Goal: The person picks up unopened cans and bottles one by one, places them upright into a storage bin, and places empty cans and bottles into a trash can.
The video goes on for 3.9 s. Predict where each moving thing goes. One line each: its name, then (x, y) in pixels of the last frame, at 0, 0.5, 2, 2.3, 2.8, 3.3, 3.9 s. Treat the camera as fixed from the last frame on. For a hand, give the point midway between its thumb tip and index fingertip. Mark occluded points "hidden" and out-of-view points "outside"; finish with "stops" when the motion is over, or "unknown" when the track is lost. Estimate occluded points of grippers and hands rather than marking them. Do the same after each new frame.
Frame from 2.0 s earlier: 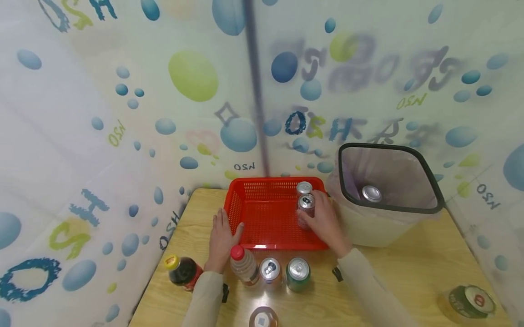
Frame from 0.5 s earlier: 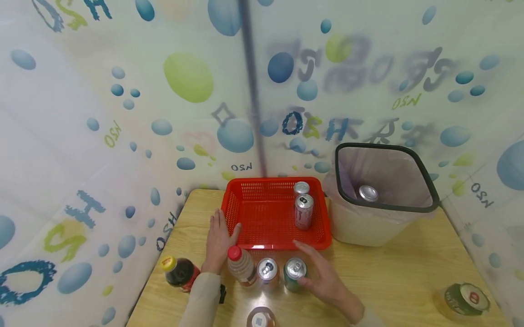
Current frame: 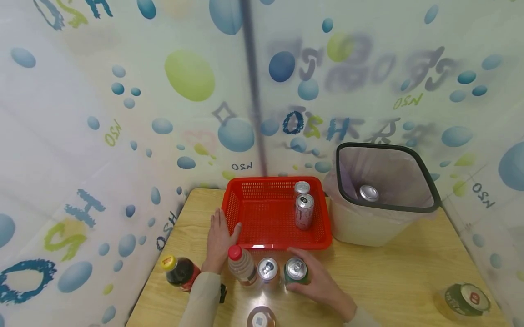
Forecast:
green can with silver top: (296, 273) (295, 274) (311, 241) (311, 226) (308, 224) (304, 226) (304, 228)
right hand: (282, 268) (281, 272) (299, 237) (299, 223) (298, 221) (295, 223) (294, 224)

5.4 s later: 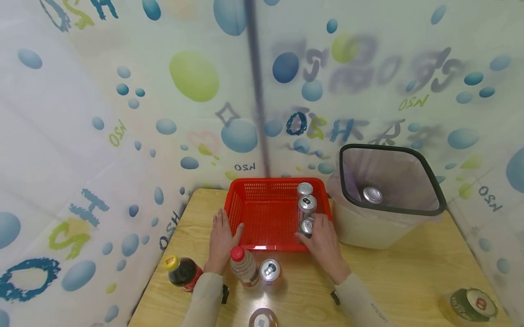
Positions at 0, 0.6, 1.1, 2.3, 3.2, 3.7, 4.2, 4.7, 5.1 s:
dark green can with gold top: (472, 304) (472, 304) (472, 304) (472, 304) (473, 303) (474, 301) (446, 297) (406, 290) (370, 287)
right hand: (300, 227) (323, 231) (362, 240) (513, 273) (480, 289) (457, 286) (429, 285) (388, 279) (354, 278)

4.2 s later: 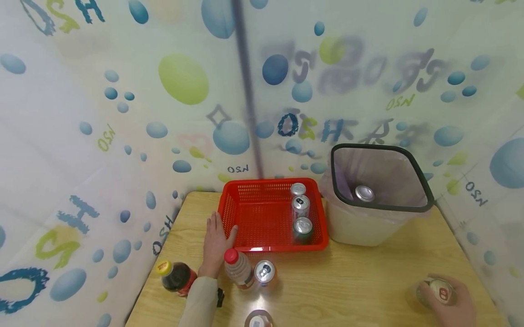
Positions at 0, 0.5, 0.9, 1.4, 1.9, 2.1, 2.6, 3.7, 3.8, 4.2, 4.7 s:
dark green can with gold top: (436, 292) (398, 286) (363, 284) (326, 283) (311, 281) (310, 281) (311, 282) (276, 214) (272, 209) (260, 201) (269, 197)
right hand: (420, 280) (381, 275) (347, 276) (311, 278) (296, 278) (295, 278) (299, 281) (265, 213) (261, 208) (252, 198) (262, 196)

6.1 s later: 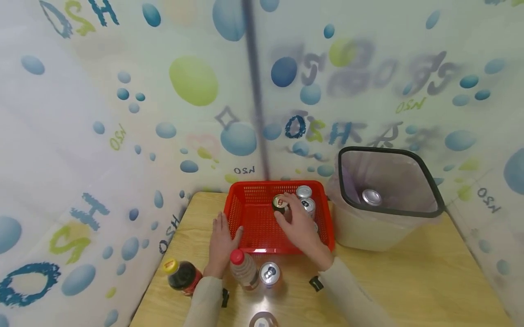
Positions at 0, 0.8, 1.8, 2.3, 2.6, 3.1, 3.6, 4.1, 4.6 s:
clear water bottle with red cap: (244, 270) (244, 270) (244, 270) (244, 269) (244, 269) (234, 267) (228, 255) (244, 211) (255, 199)
right hand: (274, 206) (312, 238) (312, 239) unknown

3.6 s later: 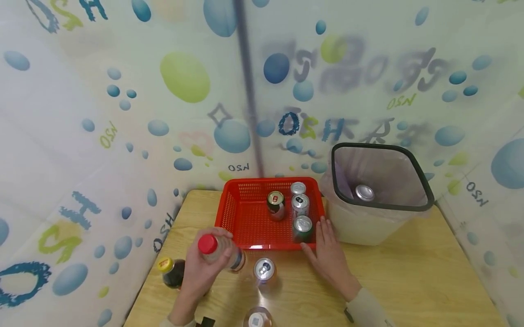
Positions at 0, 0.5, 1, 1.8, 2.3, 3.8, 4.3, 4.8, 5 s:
clear water bottle with red cap: (222, 253) (238, 209) (249, 196) (256, 196) stops
left hand: (224, 242) (235, 195) (247, 178) (254, 177) (257, 182) (220, 185) (163, 196) (157, 217) (156, 228)

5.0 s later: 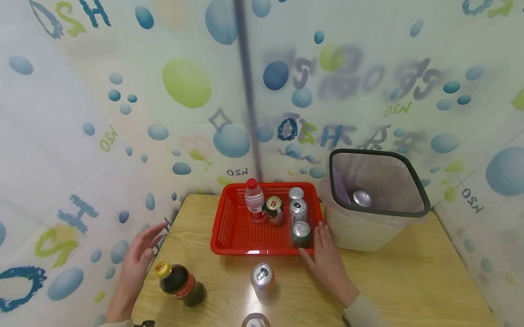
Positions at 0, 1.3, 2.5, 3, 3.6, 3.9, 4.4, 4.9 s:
cola bottle with yellow cap: (181, 282) (183, 280) (182, 229) (221, 216) (264, 218) (270, 217) (276, 219) (277, 220)
left hand: (154, 232) (179, 263) (171, 212) (215, 197) (268, 202) (274, 203) (279, 206) (282, 207)

